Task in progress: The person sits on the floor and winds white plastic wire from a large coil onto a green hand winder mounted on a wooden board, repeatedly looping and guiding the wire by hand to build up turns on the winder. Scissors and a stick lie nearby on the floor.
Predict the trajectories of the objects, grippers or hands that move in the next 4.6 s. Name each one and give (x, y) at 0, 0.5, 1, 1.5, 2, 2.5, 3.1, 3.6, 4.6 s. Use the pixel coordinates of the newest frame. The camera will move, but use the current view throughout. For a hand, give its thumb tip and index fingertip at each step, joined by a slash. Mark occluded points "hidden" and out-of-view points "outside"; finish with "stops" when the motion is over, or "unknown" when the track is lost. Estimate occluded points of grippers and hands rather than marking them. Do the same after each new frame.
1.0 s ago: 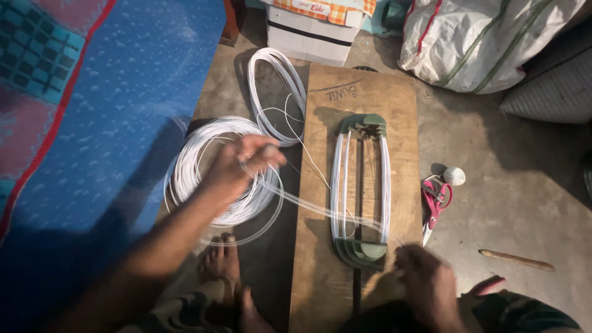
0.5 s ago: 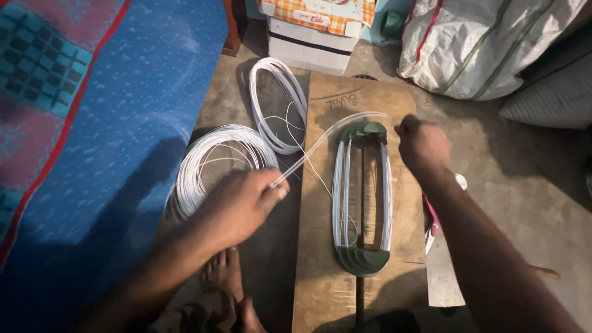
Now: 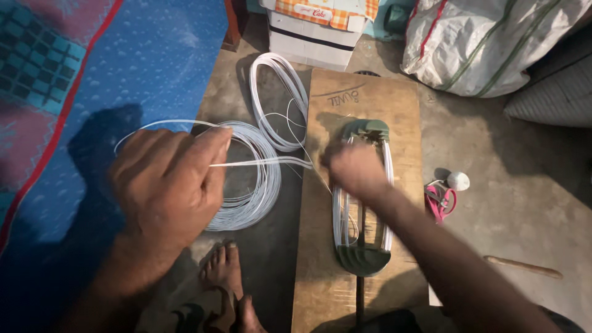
white plastic wire: (273, 161) (346, 183) (307, 131) (229, 273) (348, 165) (289, 130) (307, 226) (320, 138) (327, 241)
left hand: (223, 141)/(224, 132) (308, 179)/(298, 183) (253, 180)/(258, 173) (225, 134)/(215, 122) (310, 208)/(298, 210) (247, 171)/(245, 166) (260, 171)/(259, 161) (275, 177)/(270, 171) (304, 244)/(298, 238)
right hand: (335, 169)/(337, 165) (424, 235)/(429, 240) (376, 115)/(378, 118) (337, 321)/(330, 303) (424, 155)/(431, 159) (352, 123)/(355, 119) (390, 284)/(388, 279) (398, 131)/(403, 136) (397, 283)/(400, 282)

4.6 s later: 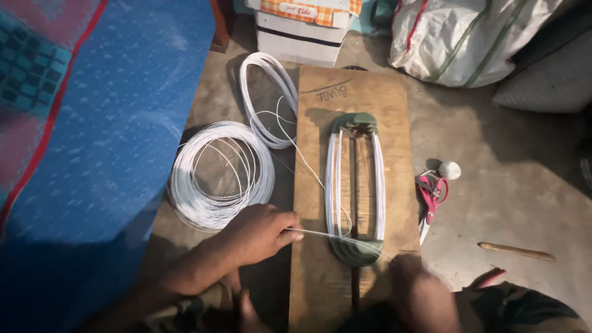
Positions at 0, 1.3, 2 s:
white plastic wire: (322, 234) (302, 167) (357, 178)
left hand: (299, 237)/(293, 231) (299, 189)/(291, 181) (309, 214)/(303, 200)
right hand: (392, 272)/(395, 270) (330, 133)/(336, 129) (406, 196)/(416, 201)

